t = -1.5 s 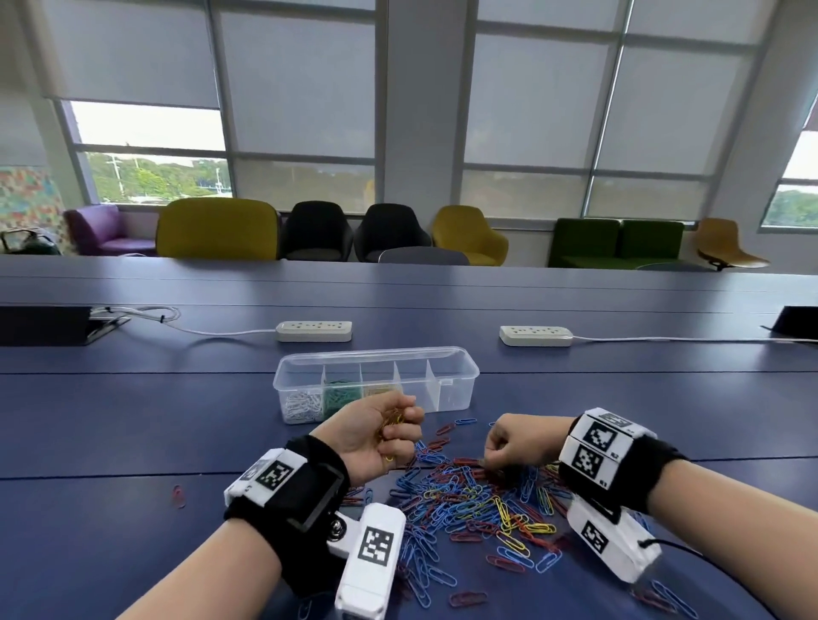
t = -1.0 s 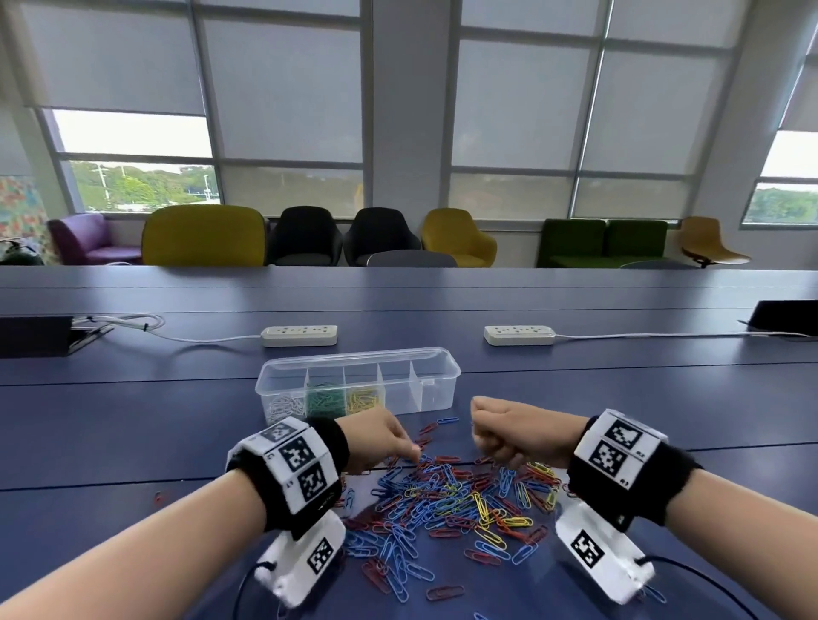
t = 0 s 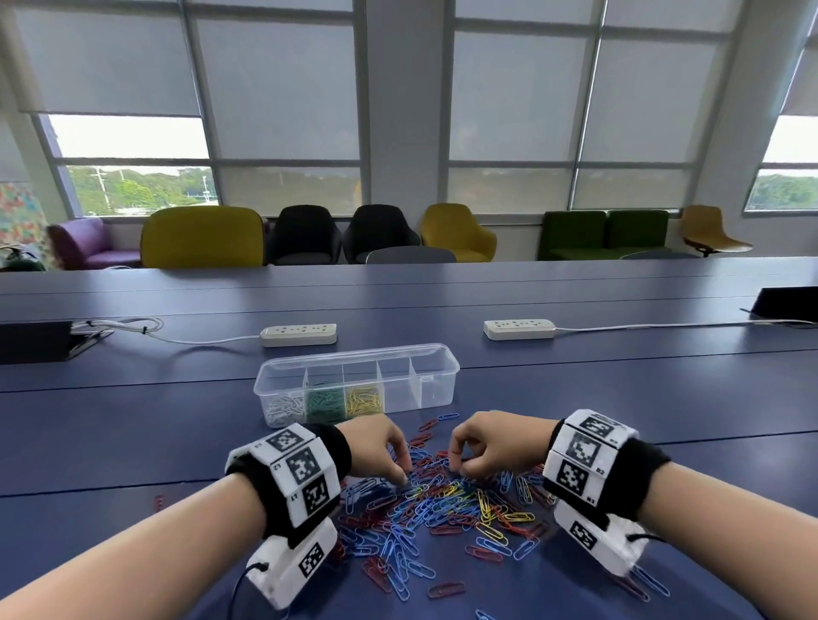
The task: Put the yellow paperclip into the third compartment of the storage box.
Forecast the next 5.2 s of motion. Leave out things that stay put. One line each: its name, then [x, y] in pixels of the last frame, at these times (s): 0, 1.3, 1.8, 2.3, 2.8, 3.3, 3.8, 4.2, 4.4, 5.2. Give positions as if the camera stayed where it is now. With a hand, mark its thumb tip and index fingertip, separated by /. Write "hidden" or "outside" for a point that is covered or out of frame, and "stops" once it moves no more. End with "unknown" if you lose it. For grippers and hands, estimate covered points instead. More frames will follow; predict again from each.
bunch of yellow paperclips: hidden hidden hidden hidden hidden hidden [374, 448] [376, 440] [364, 431] hidden
left hand: [409, 478]/[406, 470] [395, 411]/[387, 407] [403, 395]/[395, 407] [416, 484]/[419, 480] [427, 488]/[428, 486] [410, 424]/[395, 429] [389, 415]/[377, 422] [380, 401]/[396, 386] [376, 406]/[388, 393] [367, 364]/[380, 359]
right hand: [456, 472]/[451, 468] [499, 397]/[507, 402] [474, 387]/[487, 401] [456, 433]/[459, 454] [449, 483]/[454, 471] [456, 474]/[469, 480] [443, 419]/[454, 427] [351, 416]/[358, 412] [353, 354]/[354, 363] [399, 407]/[409, 339]

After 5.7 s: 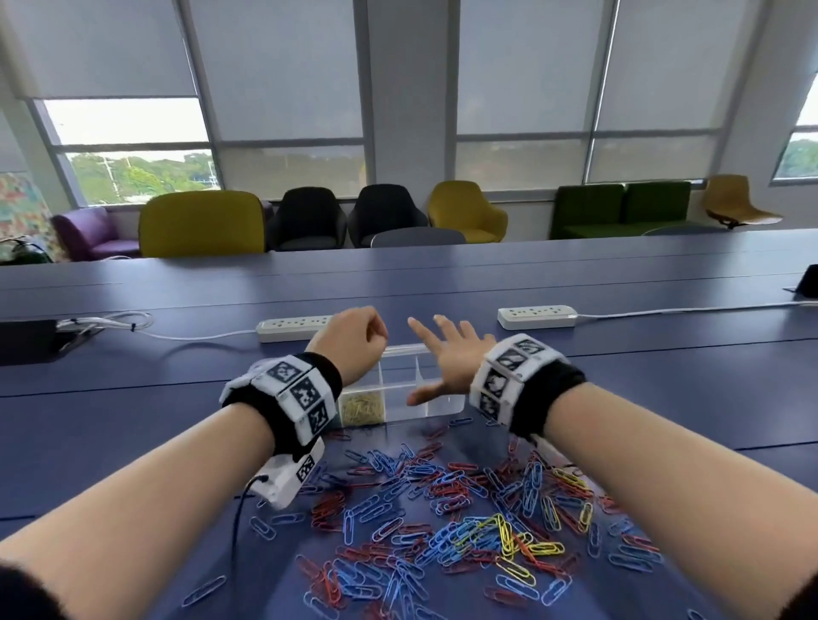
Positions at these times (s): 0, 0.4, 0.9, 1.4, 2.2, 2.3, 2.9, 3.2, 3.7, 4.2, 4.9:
bunch of yellow paperclips: [514, 550] [514, 550] [514, 550] [514, 550] [514, 550] [514, 550] [514, 550] [525, 544] [514, 519] [484, 436] [379, 429]
left hand: [379, 332]/[386, 336] [469, 536]/[470, 502] [451, 499]/[453, 483] [453, 516]/[431, 506] [531, 538]/[507, 543] [519, 566]/[505, 552] [482, 482]/[479, 483] [489, 516]/[490, 504] [509, 516]/[502, 507] [479, 450]/[496, 442] [384, 394]/[409, 386]
right hand: [408, 402]/[411, 322] [510, 546]/[485, 505] [497, 530]/[506, 525] [506, 481]/[518, 475] [513, 502]/[572, 490] [519, 531]/[575, 513] [517, 516]/[560, 507] [517, 573]/[527, 531] [532, 529]/[558, 526] [534, 480]/[550, 488] [350, 396]/[354, 400]

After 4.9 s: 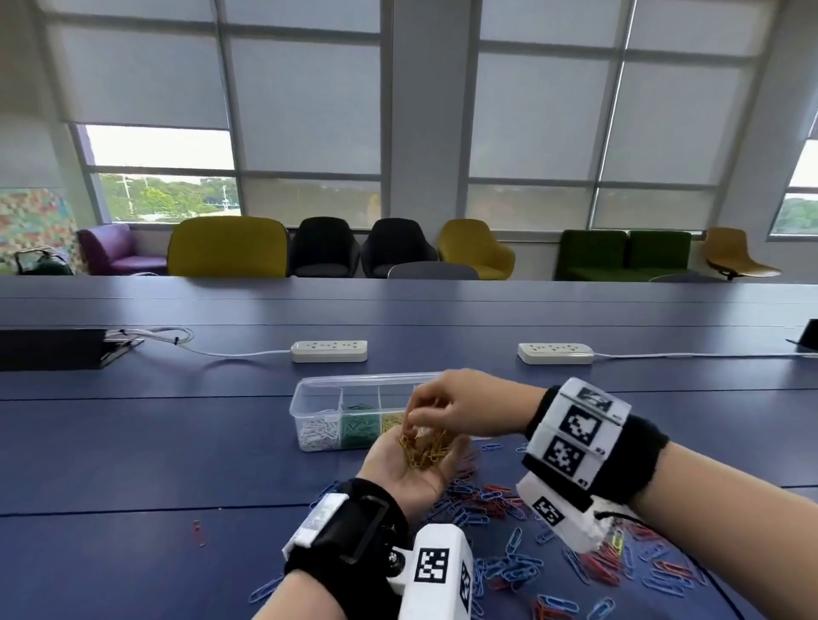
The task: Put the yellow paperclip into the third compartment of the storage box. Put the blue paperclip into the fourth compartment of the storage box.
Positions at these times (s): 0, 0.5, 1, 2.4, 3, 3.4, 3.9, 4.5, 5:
bunch of yellow paperclips: [616, 539] [616, 539] [616, 539] [616, 539] [617, 498] [537, 410] [428, 434] hidden hidden
left hand: [430, 416]/[456, 408] [395, 357]/[414, 355] [407, 384]/[412, 392] [576, 452]/[596, 446] [593, 493]/[579, 493] [523, 401]/[519, 413] [432, 415]/[458, 409] [392, 374]/[398, 380] [390, 365]/[396, 364]
right hand: [407, 414]/[406, 419] [440, 426]/[454, 364] [431, 396]/[450, 366] [642, 466]/[622, 464] [619, 485]/[641, 489] [615, 437]/[626, 443] [422, 409]/[422, 409] [421, 397]/[440, 367] [427, 393]/[434, 359]

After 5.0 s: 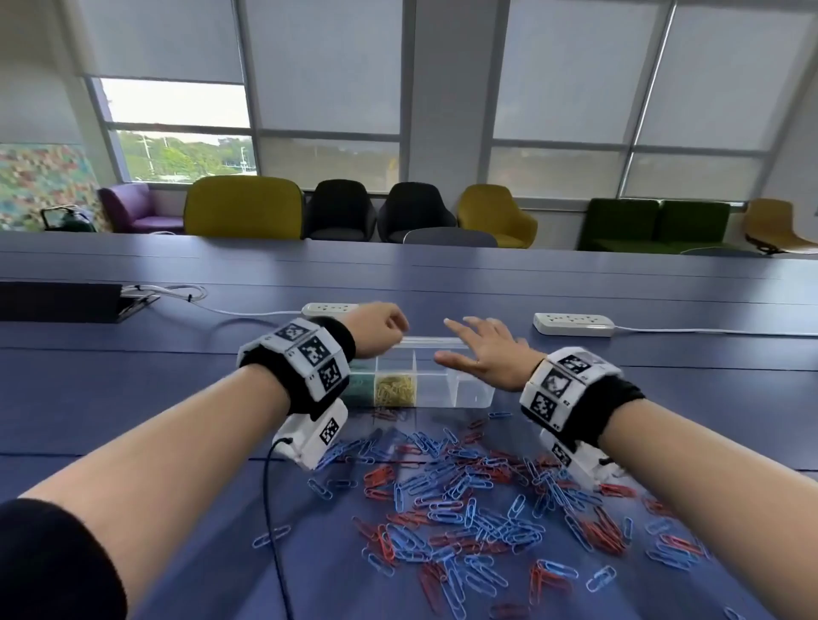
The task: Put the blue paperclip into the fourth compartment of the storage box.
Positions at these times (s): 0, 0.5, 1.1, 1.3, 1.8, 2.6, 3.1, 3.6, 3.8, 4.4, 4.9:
bunch of blue paperclips: hidden hidden hidden hidden hidden hidden [383, 439] [346, 439] hidden hidden hidden
left hand: [399, 328]/[406, 328] [329, 606]/[315, 560] [267, 537]/[271, 486] [270, 540]/[279, 512] outside/[342, 552] [363, 561]/[371, 545] [407, 407]/[425, 427] [372, 410]/[369, 416] [388, 420]/[367, 456] outside [290, 376]/[263, 397]
right hand: [436, 358]/[445, 324] outside outside/[533, 599] outside/[501, 596] [458, 563]/[467, 536] [417, 521]/[412, 517] [395, 439]/[398, 424] [391, 483]/[396, 473] [424, 578]/[416, 552] [432, 516]/[419, 524] [390, 547]/[422, 522]

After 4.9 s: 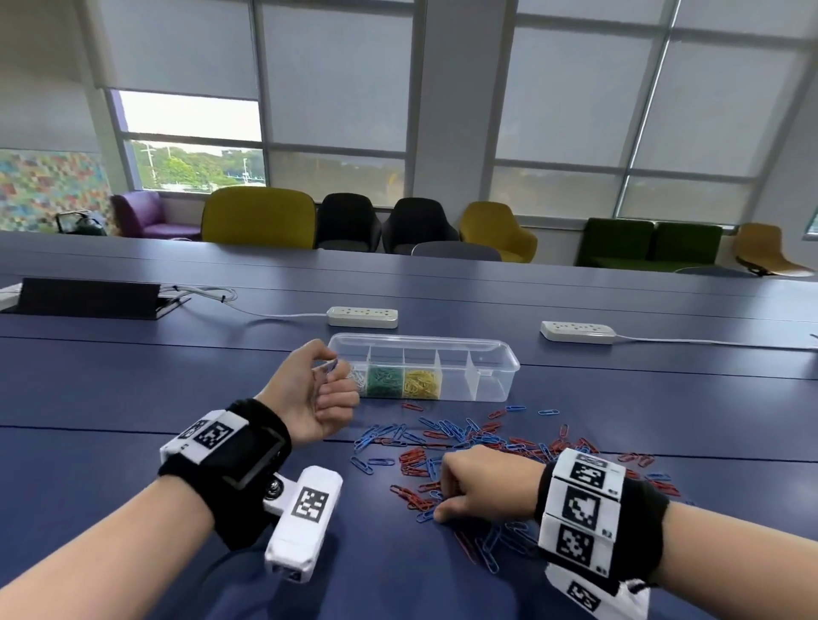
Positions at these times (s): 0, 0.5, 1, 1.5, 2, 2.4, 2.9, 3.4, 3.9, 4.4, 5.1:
bunch of blue paperclips: hidden hidden hidden hidden [330, 412] [339, 417] [329, 411] [319, 410] [330, 413] [316, 405] [293, 408]
left hand: [343, 361]/[324, 377] [375, 401]/[376, 415] [382, 436]/[362, 440] [349, 348]/[333, 351] [342, 381]/[351, 371] [346, 385]/[372, 372] [333, 387]/[345, 376] [325, 388]/[331, 380] [333, 387]/[363, 376] [316, 383]/[335, 365] [307, 388]/[287, 393]
right hand: [429, 510]/[453, 494] [429, 502]/[435, 506] [456, 466]/[468, 462] [421, 489]/[424, 497] [427, 511]/[421, 502] [400, 430]/[408, 430] [377, 379]/[377, 373] [398, 440]/[398, 435] [386, 402]/[389, 391] [365, 391]/[369, 385] [377, 467]/[379, 451]

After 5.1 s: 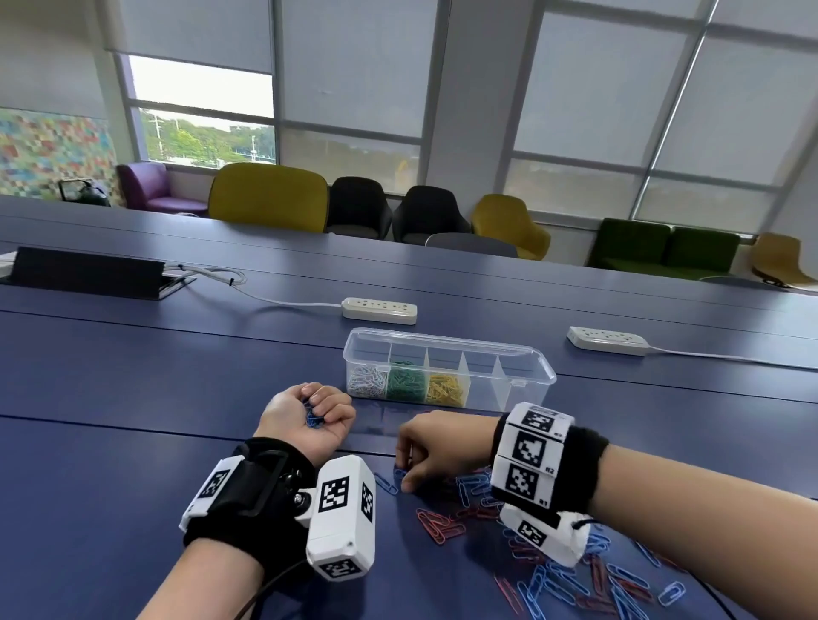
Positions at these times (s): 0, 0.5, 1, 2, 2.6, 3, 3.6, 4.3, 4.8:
bunch of blue paperclips: [311, 414] [307, 411] [305, 410] [338, 403] [361, 410] [360, 411] [375, 414] [436, 436] [431, 435]
left hand: [326, 391]/[305, 398] [320, 388]/[299, 396] [316, 385]/[297, 395] [348, 375]/[334, 385] [368, 379]/[355, 391] [366, 382]/[354, 393] [383, 390]/[376, 389] [439, 409]/[464, 395] [459, 392]/[441, 403]
right hand: [402, 486]/[402, 466] [414, 426]/[421, 418] [383, 430]/[392, 466] [501, 435]/[477, 445] [474, 480]/[470, 466] [479, 481]/[488, 474] [533, 397]/[544, 411] [429, 389]/[419, 399] [498, 399]/[512, 335]

